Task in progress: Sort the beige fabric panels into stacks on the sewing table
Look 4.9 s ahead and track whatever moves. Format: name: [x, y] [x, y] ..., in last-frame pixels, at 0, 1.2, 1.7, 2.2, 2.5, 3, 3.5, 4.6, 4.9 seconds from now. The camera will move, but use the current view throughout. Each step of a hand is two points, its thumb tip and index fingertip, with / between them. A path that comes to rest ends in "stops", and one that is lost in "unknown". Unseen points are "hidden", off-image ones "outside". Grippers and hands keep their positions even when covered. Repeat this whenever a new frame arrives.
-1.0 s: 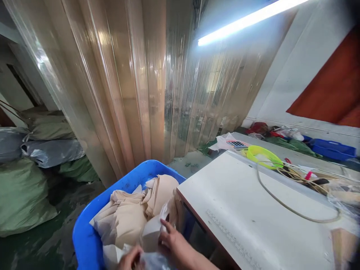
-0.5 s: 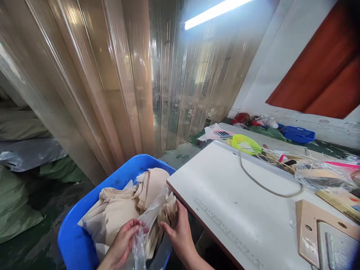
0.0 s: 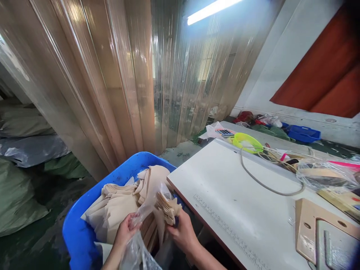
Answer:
clear plastic bag: hidden [147, 245] [146, 258] [137, 249] [146, 227] [168, 223] stops
stack of narrow beige fabric panels: [167, 210] [257, 203] stops
stack of wide beige fabric panels: [150, 231] hidden hidden hidden [178, 214] [253, 267] outside outside outside
right hand: [172, 226]/[165, 210] [161, 233]/[152, 229] unknown

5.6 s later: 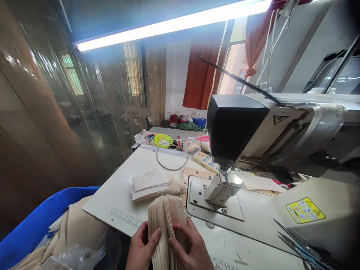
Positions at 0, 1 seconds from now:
stack of wide beige fabric panels: [166, 229] [194, 222]
left hand: [160, 227]/[159, 222] [187, 214]/[185, 201]
right hand: [172, 237]/[169, 229] [240, 248]/[233, 212]

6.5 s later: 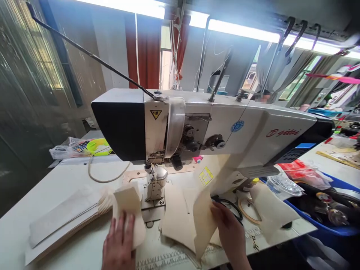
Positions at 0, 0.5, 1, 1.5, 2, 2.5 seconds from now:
stack of narrow beige fabric panels: [67, 221] [67, 221] [67, 220] [28, 224] [15, 265] outside
curved beige fabric panel: [204, 221] [179, 208] [179, 208] hidden hidden hidden
left hand: [126, 243]/[130, 216] [101, 231]/[103, 210] outside outside/[5, 245] unknown

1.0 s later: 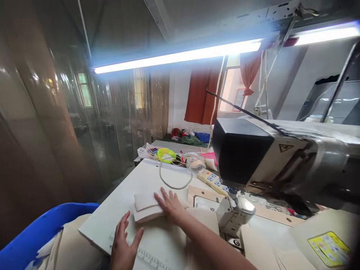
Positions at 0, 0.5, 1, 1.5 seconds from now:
stack of narrow beige fabric panels: [155, 205] [145, 195] [146, 219] [149, 230]
left hand: [138, 223]/[130, 213] [136, 207]/[132, 202] unknown
right hand: [172, 218]/[155, 195] [149, 200]/[140, 190] [137, 257]/[141, 209] [156, 231]/[156, 212]

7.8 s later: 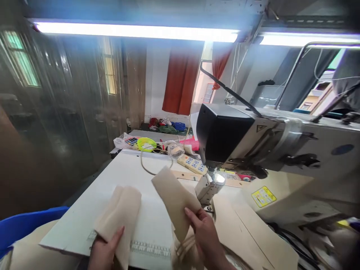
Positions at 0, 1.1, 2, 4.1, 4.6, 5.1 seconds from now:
stack of narrow beige fabric panels: [119, 221] [127, 214] [127, 214] [127, 214] [128, 214] [125, 211]
small stack of beige fabric panels: [175, 201] [189, 210] [190, 211] hidden [191, 215] [191, 215]
left hand: [121, 220]/[107, 216] [184, 235]/[180, 213] [189, 238]/[181, 209] unknown
right hand: [184, 209]/[182, 206] [206, 214]/[201, 209] [206, 219]/[202, 206] [296, 238]/[292, 232] [257, 215]/[254, 206] [136, 255]/[135, 238]

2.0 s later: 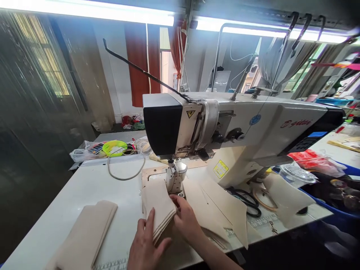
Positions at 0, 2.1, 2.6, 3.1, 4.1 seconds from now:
stack of narrow beige fabric panels: [85, 238] [85, 238] [88, 240] [84, 238] outside
right hand: [171, 211]/[168, 198] [240, 195]/[237, 192] [209, 191]/[207, 183] outside/[94, 269] outside/[82, 269]

